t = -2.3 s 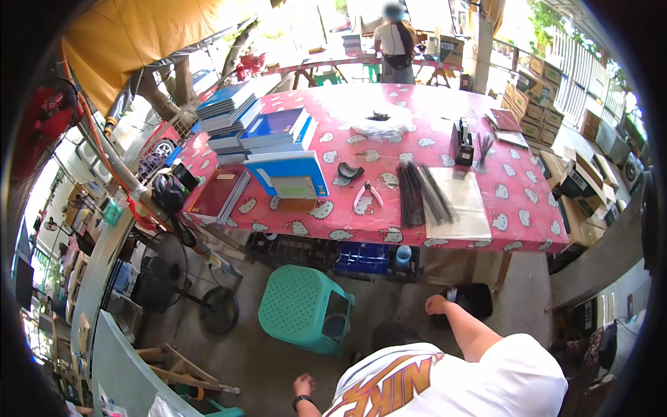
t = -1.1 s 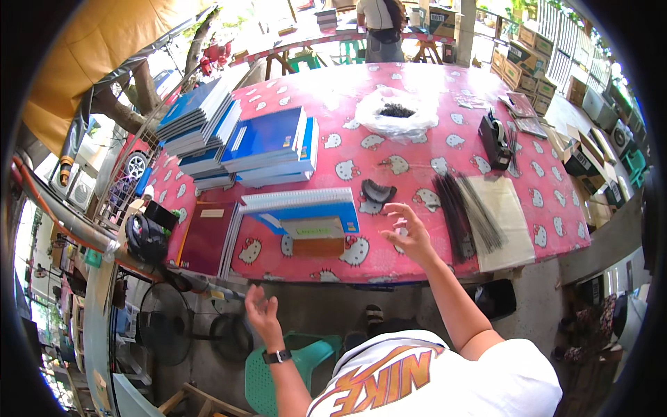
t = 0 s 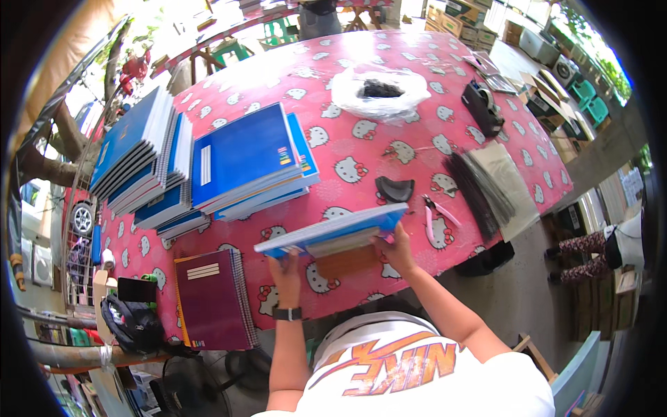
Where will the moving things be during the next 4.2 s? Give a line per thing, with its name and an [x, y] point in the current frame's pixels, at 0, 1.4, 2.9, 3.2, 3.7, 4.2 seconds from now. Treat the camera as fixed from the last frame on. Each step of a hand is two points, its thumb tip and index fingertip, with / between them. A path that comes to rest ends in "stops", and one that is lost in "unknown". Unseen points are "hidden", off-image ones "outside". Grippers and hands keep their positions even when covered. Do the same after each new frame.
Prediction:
black spiral coil: hidden hidden [436, 201] [430, 206] [450, 206] [442, 216]
left hand: [294, 252]/[283, 241] [371, 227]/[375, 218] [389, 224]/[389, 216] [389, 222]/[387, 214] [393, 222]/[392, 221] [401, 230]/[400, 218]
right hand: [372, 240]/[381, 219] [437, 176]/[445, 171] [418, 224]/[407, 214] [415, 223]/[405, 211] [417, 216]/[407, 207] [417, 230]/[407, 221]

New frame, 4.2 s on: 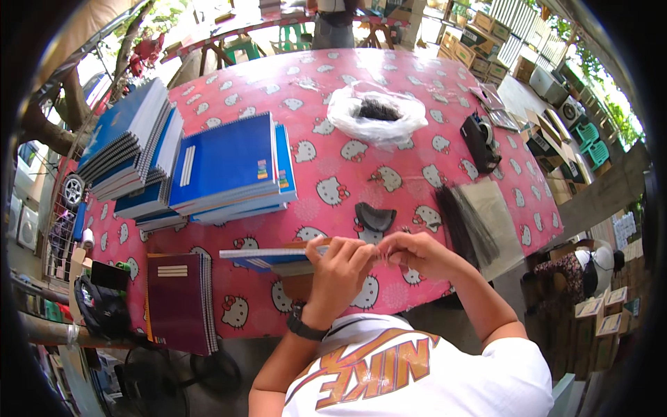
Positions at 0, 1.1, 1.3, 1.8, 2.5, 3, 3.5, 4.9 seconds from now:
light blue notebook: [296, 260] [299, 255] [296, 257] [298, 251] [297, 251] [287, 258] [316, 256] [307, 271]
black spiral coil: [419, 253] [410, 251] [411, 247] [421, 232] [421, 243] [402, 251] [386, 242] [379, 265]
curved black rubber pad: [375, 217] [356, 221] [429, 179] [377, 232] [376, 220] [373, 235] [357, 227] [342, 258]
left hand: [373, 263]/[373, 251] [381, 255]/[374, 250] [377, 256]/[371, 247] [379, 245]/[373, 240] [374, 246]/[365, 243] [354, 256]/[342, 249] [339, 254]/[322, 246] [324, 268]/[302, 252]
right hand: [391, 264]/[382, 254] [358, 233]/[358, 207] [431, 202]/[413, 180] [371, 248]/[373, 222] [407, 209]/[363, 214] [382, 238]/[364, 234] [351, 238]/[353, 224] [355, 265]/[330, 257]

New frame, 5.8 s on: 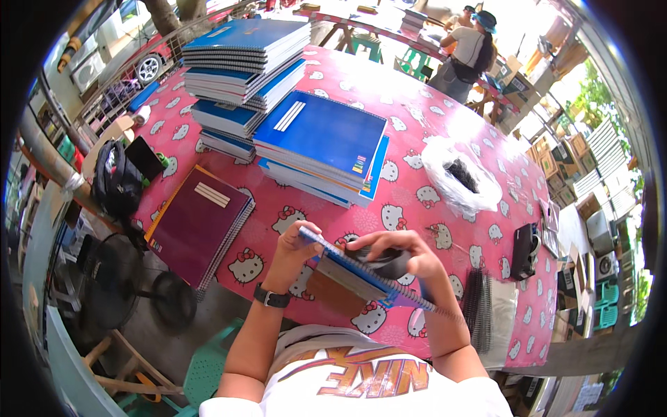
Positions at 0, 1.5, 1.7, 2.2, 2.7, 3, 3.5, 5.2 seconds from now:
light blue notebook: [363, 278] [364, 273] [383, 272] [398, 276] [395, 272] [369, 275] [205, 220] [194, 222]
dark blue notebook: [322, 133] [322, 133] [322, 133] [322, 133] [322, 133] [322, 133] [322, 133] [329, 178]
black spiral coil: [380, 279] [372, 268] [386, 261] [398, 273] [395, 269] [375, 271] [162, 182] hidden
curved black rubber pad: [381, 261] [415, 256] [438, 269] stops
left hand: [322, 247]/[315, 231] [336, 261]/[330, 248] [339, 263]/[326, 256] [318, 276]/[312, 269] [317, 279]/[310, 271] [332, 274]/[329, 265] [125, 233]/[132, 231] [251, 171]/[284, 174]
right hand: [408, 274]/[373, 259] [408, 261]/[419, 244] [465, 264]/[471, 258] [319, 282]/[326, 268] [321, 287]/[324, 279] [345, 275]/[348, 242] [486, 263]/[490, 253] [380, 209]/[376, 204]

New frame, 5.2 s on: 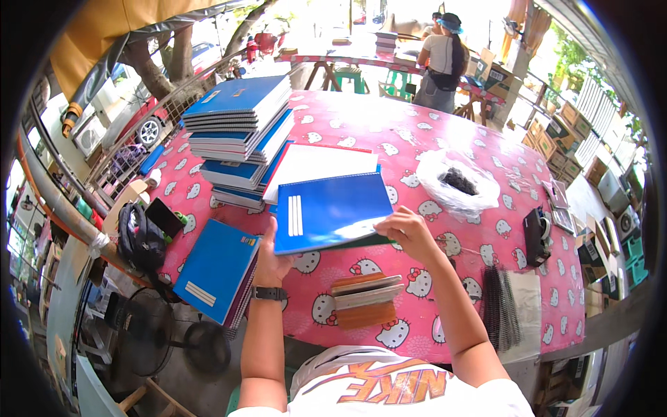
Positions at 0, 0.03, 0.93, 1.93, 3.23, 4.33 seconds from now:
dark blue notebook: [333, 212] [332, 207] [336, 255] [358, 276] [338, 275] [339, 272]
green notebook: [360, 241] [357, 234] [329, 183] stops
left hand: [262, 217]/[292, 215] [259, 212]/[290, 209] [287, 243]/[287, 236] [314, 278]/[308, 263] [389, 288]/[403, 263] [405, 291]/[409, 284]
right hand: [381, 229]/[376, 226] [380, 224]/[376, 220] [394, 280]/[384, 275] [394, 299]/[391, 288] [504, 278]/[507, 275] [426, 293]/[422, 281]

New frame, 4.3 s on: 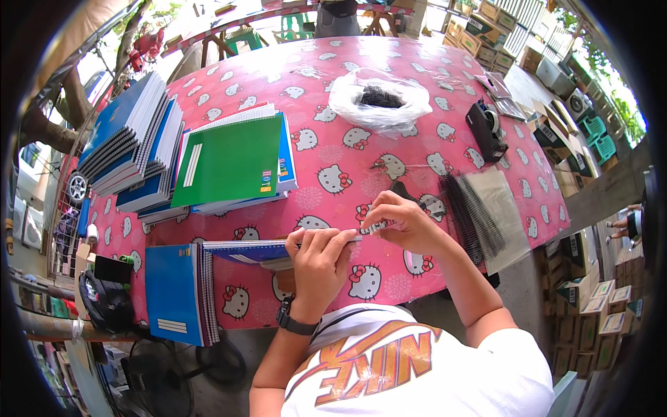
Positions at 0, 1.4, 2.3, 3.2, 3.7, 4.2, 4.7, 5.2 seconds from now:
dark blue notebook: [273, 250] [275, 255] [278, 247] [269, 251] [273, 252] [285, 254] [281, 255] [296, 255]
black spiral coil: [394, 222] [397, 247] [406, 238] [376, 252] [381, 236] [372, 239] [352, 242] [309, 245]
curved black rubber pad: [402, 193] [401, 197] [425, 299] [359, 231] [351, 225] [338, 220] [314, 229] [285, 245]
left hand: [352, 244]/[352, 235] [362, 256]/[355, 250] [360, 247]/[350, 237] [333, 252]/[316, 245] [326, 253]/[307, 243] [308, 251]/[280, 226] [300, 253]/[271, 227] [282, 250]/[258, 226]
right hand: [378, 235]/[367, 226] [399, 203]/[409, 192] [447, 270]/[397, 286] [374, 236]/[350, 230] [349, 229]/[343, 223] [336, 228]/[326, 222] [325, 228]/[309, 226] [291, 232]/[286, 230]

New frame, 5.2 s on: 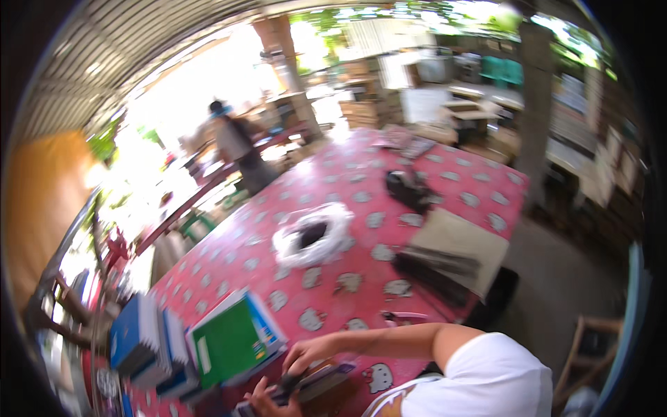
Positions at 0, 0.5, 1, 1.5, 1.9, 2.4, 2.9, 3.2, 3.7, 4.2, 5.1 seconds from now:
dark blue notebook: [304, 388] [346, 368] [346, 368] [303, 391] [313, 388] [319, 380] [326, 367] [327, 364] [333, 364] [316, 375] [318, 368]
black spiral coil: [311, 377] [310, 380] [309, 383] [308, 386] [312, 389] [323, 378] [318, 361] [319, 359] [339, 355] [308, 369] [313, 362]
curved black rubber pad: [287, 386] [288, 381] [290, 377] [291, 373] [281, 389] [287, 374] [357, 313] stops
left hand: [294, 389]/[266, 381] [292, 376]/[267, 368] [279, 373]/[257, 368] [262, 403]/[261, 399] [263, 401]/[252, 393] [272, 396]/[261, 387] [306, 397]/[293, 394] [283, 402]/[277, 399] [280, 406]/[279, 405] [273, 407]/[271, 403] [277, 405]/[278, 401]
right hand: [291, 375]/[292, 375] [283, 366]/[289, 368] [280, 371]/[282, 366] [288, 379]/[286, 377] [280, 387]/[275, 385] [288, 378]/[282, 369] [338, 302]/[332, 292] [282, 405]/[273, 396] [278, 410]/[275, 401] [253, 343]/[247, 332] [288, 263]/[281, 256]

